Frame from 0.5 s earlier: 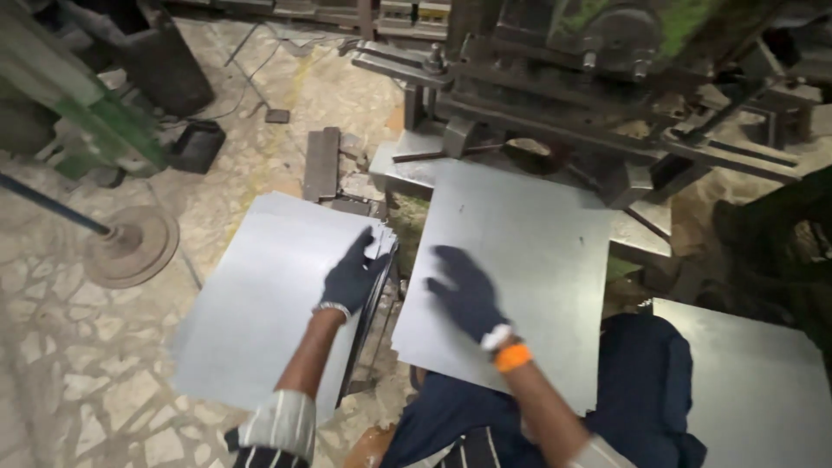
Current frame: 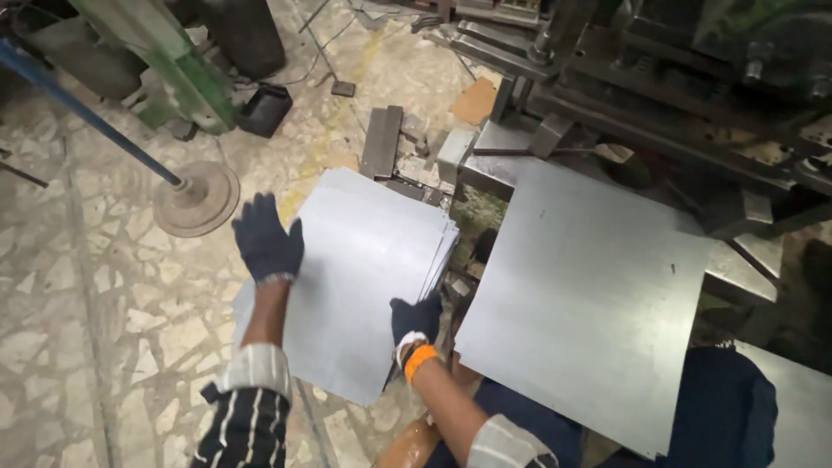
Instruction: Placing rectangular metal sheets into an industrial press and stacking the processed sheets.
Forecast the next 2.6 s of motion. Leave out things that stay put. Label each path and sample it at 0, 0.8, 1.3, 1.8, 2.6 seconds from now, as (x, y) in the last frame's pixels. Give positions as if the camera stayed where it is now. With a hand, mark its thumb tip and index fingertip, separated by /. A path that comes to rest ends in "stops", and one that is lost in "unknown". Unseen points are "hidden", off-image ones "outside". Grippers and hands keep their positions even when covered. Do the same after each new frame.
thin bunch of rectangular metal sheets: (351, 279) (413, 266) (595, 317) (672, 236) (682, 199)
left hand: (301, 224)/(273, 195) (343, 269)/(319, 255) (501, 314)/(472, 278) (584, 205)/(561, 185) (603, 150)/(578, 142)
right hand: (396, 295)/(431, 291) (487, 249)/(487, 243) (698, 345)/(706, 328) (769, 252)/(780, 249) (780, 200)/(787, 198)

